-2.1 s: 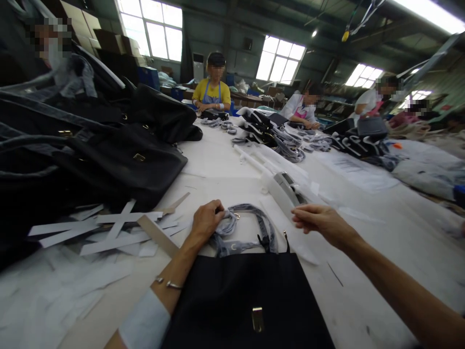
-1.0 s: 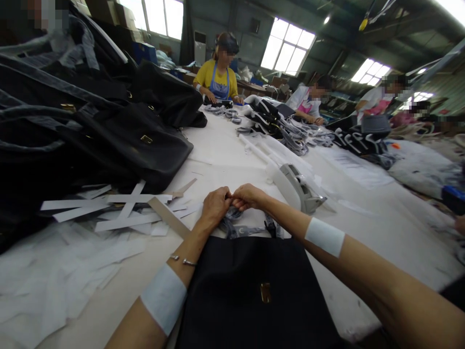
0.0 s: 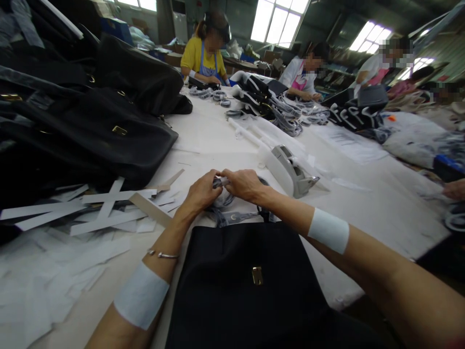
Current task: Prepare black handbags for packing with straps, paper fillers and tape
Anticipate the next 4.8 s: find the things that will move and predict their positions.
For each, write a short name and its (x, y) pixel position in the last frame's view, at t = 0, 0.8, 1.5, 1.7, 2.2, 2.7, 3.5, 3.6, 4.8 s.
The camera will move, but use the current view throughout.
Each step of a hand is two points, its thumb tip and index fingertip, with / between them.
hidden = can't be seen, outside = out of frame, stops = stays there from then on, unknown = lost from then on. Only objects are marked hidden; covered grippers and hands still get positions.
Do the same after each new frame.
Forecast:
black handbag with gold clasp: (246, 281) (261, 280) (278, 285) (273, 284) (276, 282) (259, 286) (239, 323) (243, 331) outside
coiled plastic-wrapped shoulder strap: (222, 194) (247, 190) stops
translucent white paper sleeve: hidden (194, 214) (194, 214) (194, 214) (194, 214) (194, 214) (186, 220) (186, 221) (228, 294)
left hand: (219, 190)/(220, 178) (245, 247)/(244, 241) (254, 273)/(257, 288) (249, 269)/(253, 281) (247, 257)/(247, 267) (242, 249)/(256, 234) (187, 210)/(180, 211) (192, 210)/(181, 209) (237, 269)/(232, 278)
right hand: (226, 187)/(221, 174) (248, 223)/(257, 228) unknown

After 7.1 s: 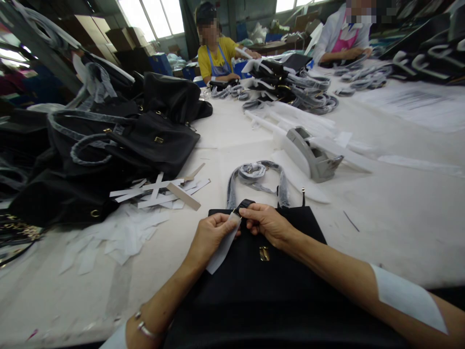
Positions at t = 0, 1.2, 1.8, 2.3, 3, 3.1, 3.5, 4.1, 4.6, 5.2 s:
translucent white paper sleeve: (224, 243) (225, 242) (226, 241) (224, 238) (223, 246) (223, 245) (225, 239) (225, 238) (228, 235) (229, 234)
left hand: (238, 220)/(235, 223) (240, 221)/(236, 225) (246, 225)/(238, 225) (238, 235)/(237, 234) (241, 235)/(236, 238) (242, 231)/(238, 235) (246, 229)/(242, 232) (249, 220)/(245, 227) (254, 211)/(247, 222) (250, 212)/(244, 224)
right hand: (239, 210)/(246, 217) (242, 209)/(249, 214) (245, 208)/(253, 213) (246, 210)/(253, 214) (247, 209)/(254, 214) (248, 209)/(255, 214) (250, 208)/(255, 213) (248, 207)/(256, 216) (248, 207)/(256, 216) (251, 204)/(256, 215)

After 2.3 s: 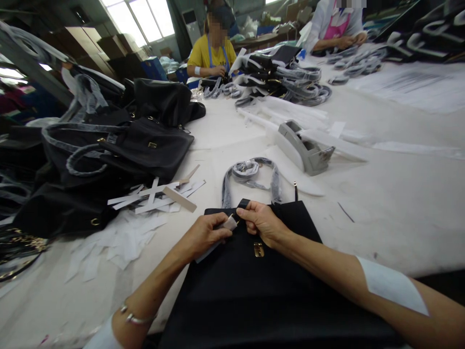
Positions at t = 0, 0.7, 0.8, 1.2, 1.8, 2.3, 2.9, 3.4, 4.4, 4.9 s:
translucent white paper sleeve: (218, 238) (218, 246) (218, 245) (219, 239) (220, 238) (221, 235) (223, 234) (225, 231) (231, 228) (235, 231)
left hand: (232, 234)/(231, 233) (235, 234)/(231, 237) (236, 230)/(233, 234) (240, 228)/(237, 231) (242, 219)/(239, 225) (246, 210)/(241, 221) (242, 210)/(239, 223) (246, 215)/(241, 226) (225, 247)/(220, 249) (225, 266)/(227, 244)
right hand: (237, 209)/(246, 212) (239, 208)/(248, 212) (239, 208)/(248, 212) (241, 207)/(248, 211) (240, 206)/(249, 214) (240, 206)/(249, 215) (243, 203)/(250, 213) (242, 204)/(243, 212) (245, 202)/(247, 206) (242, 208)/(246, 219)

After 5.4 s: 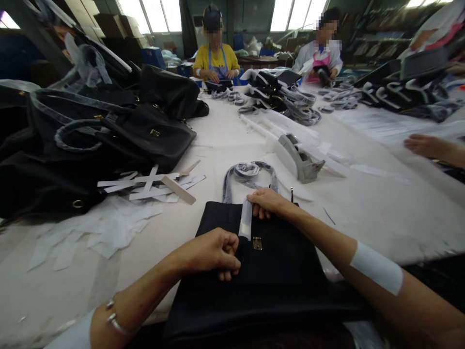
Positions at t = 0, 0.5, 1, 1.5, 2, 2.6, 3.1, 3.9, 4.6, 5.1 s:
translucent white paper sleeve: (246, 219) (253, 217) (255, 218) (256, 220) (256, 223) stops
left hand: (240, 269)/(232, 258) (255, 285)/(241, 269) (270, 285)/(264, 290) (254, 258)/(263, 260) (241, 237)/(259, 233) (243, 237)/(257, 238) (244, 240)/(258, 237) (243, 273)/(256, 260) (246, 272)/(257, 270) (204, 332)/(215, 290)
right hand: (246, 198)/(252, 208) (247, 198)/(253, 204) (264, 221)/(256, 217) (274, 249)/(257, 246) (272, 259)/(254, 256) (271, 261)/(256, 253) (269, 250)/(260, 248) (271, 281)/(263, 279) (273, 263)/(264, 261) (323, 290)/(313, 286)

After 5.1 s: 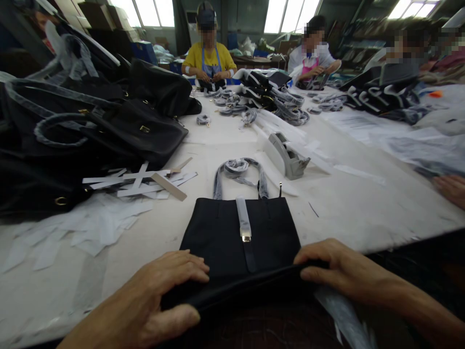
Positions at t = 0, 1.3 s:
black handbag with gold clasp: (243, 257) (246, 242)
translucent white paper sleeve: (243, 218) (242, 202)
left hand: (191, 317)/(203, 280) (186, 245)/(188, 250)
right hand: (303, 274)/(294, 272) (286, 208)/(285, 205)

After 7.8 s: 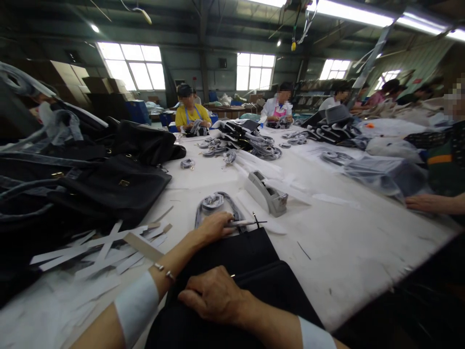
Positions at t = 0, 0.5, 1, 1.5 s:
translucent white paper sleeve: (241, 223) (204, 221) (211, 256) (216, 252)
left hand: (229, 229)/(232, 222) (213, 231)/(217, 227) (223, 228)/(228, 221) (225, 231)/(224, 232)
right hand: (179, 300)/(191, 297) (179, 300)/(190, 298) (178, 320)/(180, 300) (180, 321)/(183, 313)

